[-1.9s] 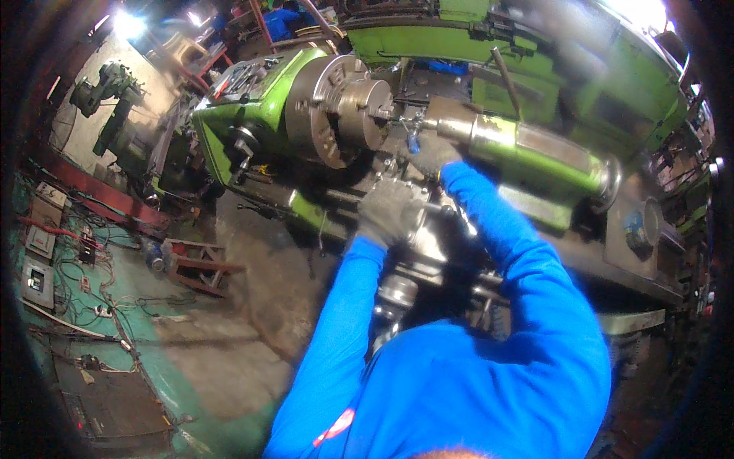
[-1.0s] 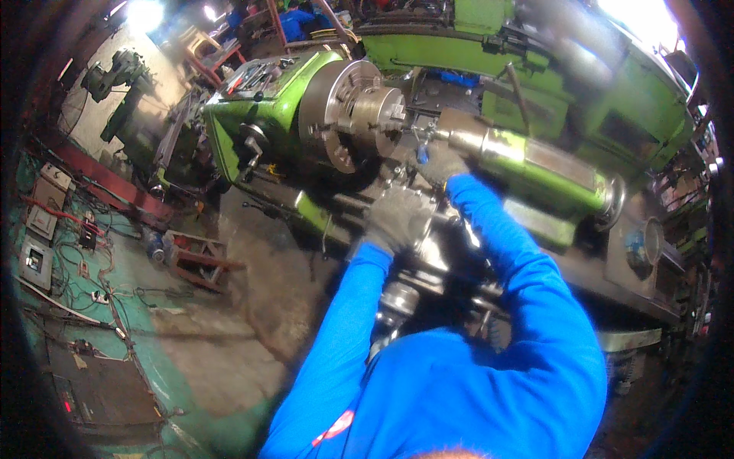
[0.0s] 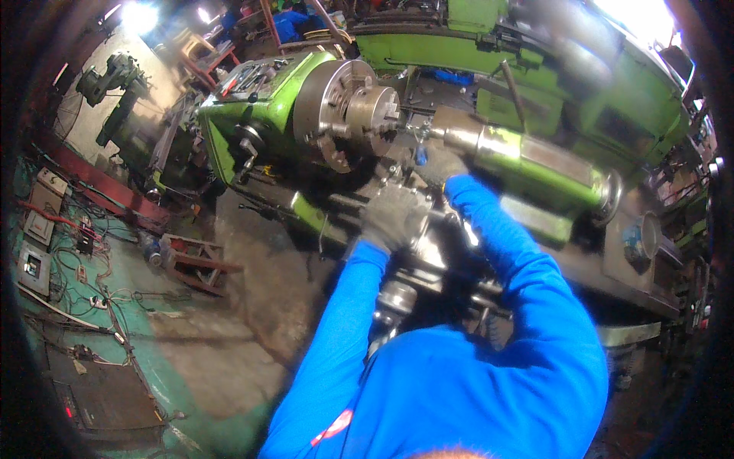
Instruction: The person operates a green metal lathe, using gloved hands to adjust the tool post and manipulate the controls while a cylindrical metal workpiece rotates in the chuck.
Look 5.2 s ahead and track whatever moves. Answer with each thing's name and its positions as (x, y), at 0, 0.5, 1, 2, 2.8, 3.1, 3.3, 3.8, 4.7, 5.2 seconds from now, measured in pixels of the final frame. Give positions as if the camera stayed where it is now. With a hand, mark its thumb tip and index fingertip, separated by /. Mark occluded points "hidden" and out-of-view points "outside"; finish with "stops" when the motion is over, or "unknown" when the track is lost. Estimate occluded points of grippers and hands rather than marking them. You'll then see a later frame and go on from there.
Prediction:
blue air blow gun: (421, 154) (414, 152) (420, 155) (419, 157) (413, 155) (413, 155) (417, 156) (416, 157) (425, 155) (495, 164)
right hand: (413, 159)/(427, 156) (408, 160)/(420, 152) (406, 158)/(427, 150) (414, 166)/(428, 156) (409, 166)/(420, 154) (410, 166)/(421, 155) (414, 166)/(426, 155) (412, 165)/(425, 155) (415, 165)/(430, 155) (461, 168)/(475, 153)

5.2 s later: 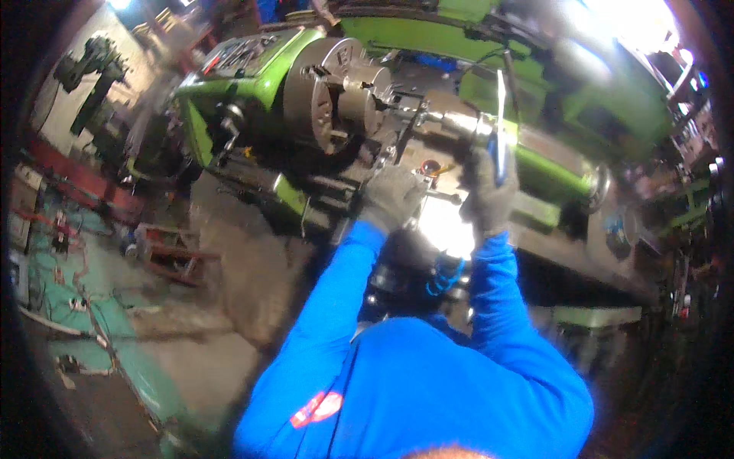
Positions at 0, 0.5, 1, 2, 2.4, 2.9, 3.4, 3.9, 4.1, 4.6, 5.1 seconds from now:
blue air blow gun: (499, 149) (433, 180) (398, 199) (387, 200) (404, 193) (430, 182) (443, 176) (444, 183) (460, 197) (502, 227) (482, 220)
bent metal spindle control lever: (303, 221) (303, 221) (303, 221) (303, 221) (303, 221) (303, 221) (303, 221) (303, 221) (303, 226) (314, 232) (306, 224)
left hand: (422, 188)/(413, 184) (426, 196)/(415, 186) (384, 189)/(382, 179) (380, 188)/(374, 182) (393, 182)/(386, 179) (408, 183)/(402, 172) (327, 273)/(326, 271) (311, 301)/(309, 298) (317, 260)/(311, 260) (312, 250)/(316, 250) (310, 233)/(309, 239)
right hand: (470, 151)/(480, 138) (466, 223)/(491, 201) (596, 229)/(600, 230) (581, 187)/(587, 186) (551, 250)/(559, 245) (547, 247)/(554, 239) (479, 167)/(490, 154) (470, 189)/(466, 172) (484, 199)/(484, 186) (516, 218)/(518, 217) (503, 216)/(510, 215)

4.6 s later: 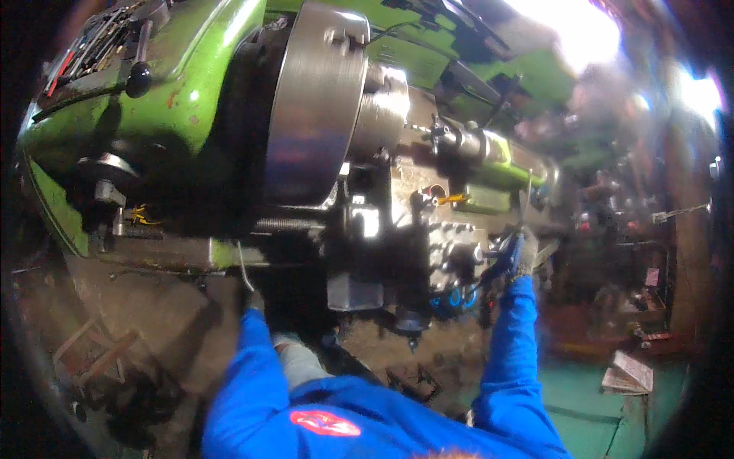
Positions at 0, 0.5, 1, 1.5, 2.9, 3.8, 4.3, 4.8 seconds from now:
blue air blow gun: (514, 247) (499, 244) (489, 234) (477, 230) (490, 258) (497, 256) (491, 247) (488, 242)
bent metal spindle control lever: (245, 275) (241, 275) (250, 287) (267, 309) hidden hidden hidden hidden
gear lever with black knob: (140, 63) (140, 63) (140, 63) (109, 62) (117, 53) (118, 59) (97, 78) (97, 78)
left hand: (246, 293)/(249, 290) (243, 279)/(247, 288) (215, 234)/(204, 223) (106, 66)/(97, 73) (147, 62)/(140, 49) (162, 54)/(150, 41) (378, 173)/(385, 151) (408, 146)/(406, 150)
right hand: (510, 229)/(506, 225) (504, 232)/(502, 226) (486, 220)/(490, 216) (488, 218)/(487, 216) (496, 253)/(492, 244) (501, 238)/(500, 227) (490, 223)/(494, 219) (492, 221)/(495, 218)

